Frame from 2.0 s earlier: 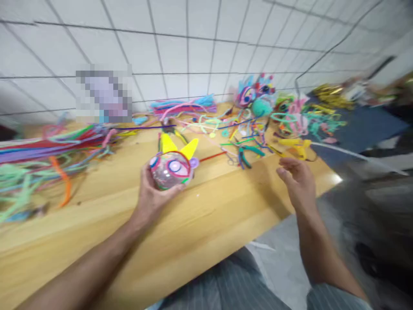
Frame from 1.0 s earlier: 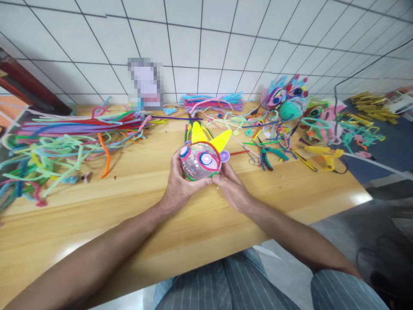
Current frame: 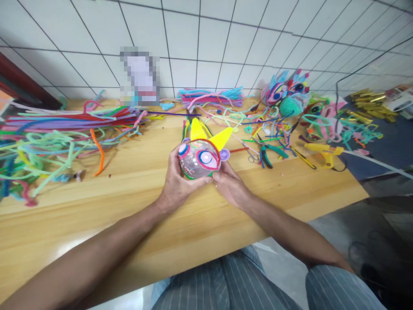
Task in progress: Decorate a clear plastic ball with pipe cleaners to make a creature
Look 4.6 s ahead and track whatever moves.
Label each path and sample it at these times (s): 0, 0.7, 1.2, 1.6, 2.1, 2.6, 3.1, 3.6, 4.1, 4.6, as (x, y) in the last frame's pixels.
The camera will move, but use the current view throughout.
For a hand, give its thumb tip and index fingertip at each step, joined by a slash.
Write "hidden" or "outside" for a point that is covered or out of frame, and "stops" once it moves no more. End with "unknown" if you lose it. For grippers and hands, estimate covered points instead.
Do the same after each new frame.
clear plastic ball creature with yellow ears: (199, 159) (199, 159) (198, 160) (201, 160) (211, 160) (213, 158) (206, 160) (201, 162) (200, 162) (194, 159)
left hand: (214, 182)/(186, 145) (214, 183)/(185, 145) (213, 184)/(186, 147) (214, 183)/(187, 147) (214, 188)/(193, 144) (208, 175)/(201, 145) (215, 179)/(196, 143) (214, 177)/(189, 144) (213, 177)/(188, 145) (205, 169)/(183, 144)
right hand: (210, 172)/(206, 153) (211, 172)/(206, 154) (209, 173)/(207, 154) (211, 174)/(209, 156) (227, 162)/(215, 153) (226, 160)/(212, 148) (220, 163)/(211, 155) (210, 172)/(211, 155) (210, 177)/(209, 157) (244, 159)/(248, 162)

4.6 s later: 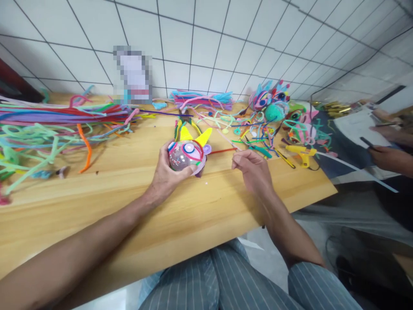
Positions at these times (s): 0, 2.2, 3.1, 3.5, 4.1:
clear plastic ball creature with yellow ears: (186, 157) (182, 152) (168, 147) (172, 150) (172, 150)
small metal scissors: (240, 155) (240, 155) (240, 155) (244, 152) (252, 146)
left hand: (196, 166)/(175, 143) (196, 170)/(170, 140) (183, 156)/(153, 131) (187, 160)/(157, 136) (174, 153)/(160, 139)
right hand: (232, 157)/(236, 160) (220, 173)/(215, 172) (252, 159)/(246, 161) (237, 151)/(239, 152) (250, 145)/(251, 147)

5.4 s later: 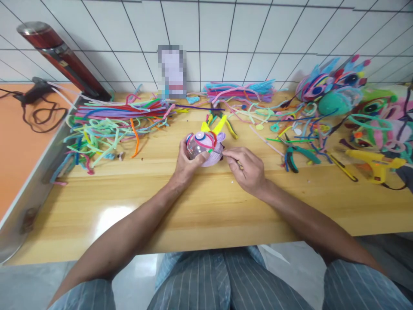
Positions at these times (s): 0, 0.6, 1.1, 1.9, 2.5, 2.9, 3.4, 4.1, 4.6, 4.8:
clear plastic ball creature with yellow ears: (204, 148) (205, 149) (205, 149) (207, 149) (208, 150) (214, 146) (213, 146) (210, 148) stops
small metal scissors: (221, 154) (222, 153) (221, 154) (222, 154) (223, 155) (233, 149) (235, 146) (229, 150) stops
left hand: (206, 154)/(192, 136) (206, 155)/(193, 136) (207, 156)/(195, 137) (210, 156)/(196, 135) (213, 157)/(197, 134) (204, 152)/(200, 133) stops
right hand: (229, 158)/(217, 154) (229, 157)/(217, 154) (228, 157)/(217, 154) (230, 158)/(219, 155) (231, 159)/(220, 156) (236, 151)/(232, 149) (236, 148)/(235, 146) (233, 154)/(229, 151) stops

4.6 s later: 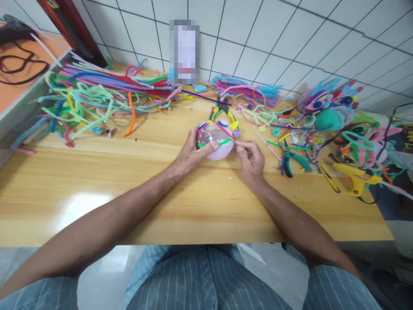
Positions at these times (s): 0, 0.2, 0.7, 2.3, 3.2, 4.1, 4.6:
clear plastic ball creature with yellow ears: (215, 139) (214, 140) (212, 141) (206, 133) (231, 136) (217, 136) (215, 138)
small metal scissors: (236, 144) (236, 144) (235, 146) hidden hidden (260, 137) (260, 137)
left hand: (217, 144)/(206, 125) (217, 145)/(206, 125) (218, 146)/(202, 127) (218, 144)/(193, 116) unknown
right hand: (238, 147)/(233, 144) (237, 148)/(232, 145) (237, 150)/(230, 147) (234, 142)/(237, 137) (244, 136)/(229, 132) (231, 140)/(229, 136) (228, 143)/(223, 136)

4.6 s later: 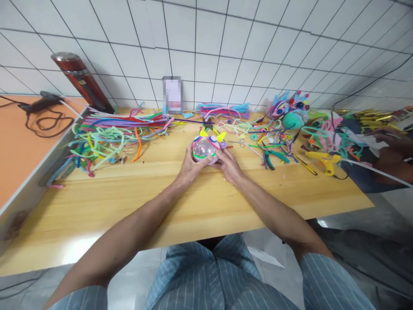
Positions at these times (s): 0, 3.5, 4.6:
right hand: (215, 151)/(212, 147) (214, 154)/(216, 149) (218, 149)/(221, 146)

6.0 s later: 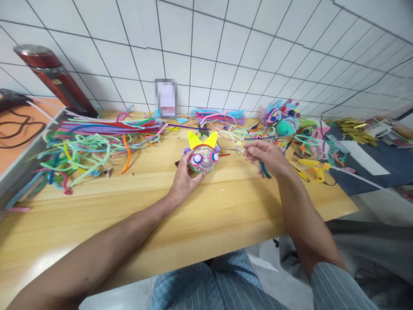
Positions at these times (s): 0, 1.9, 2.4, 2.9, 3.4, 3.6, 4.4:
red pipe cleaner: (224, 155) (352, 130) (275, 151) (222, 165) (215, 170) (217, 169) (216, 156)
right hand: (244, 151)/(244, 151) (305, 128)/(307, 134) unknown

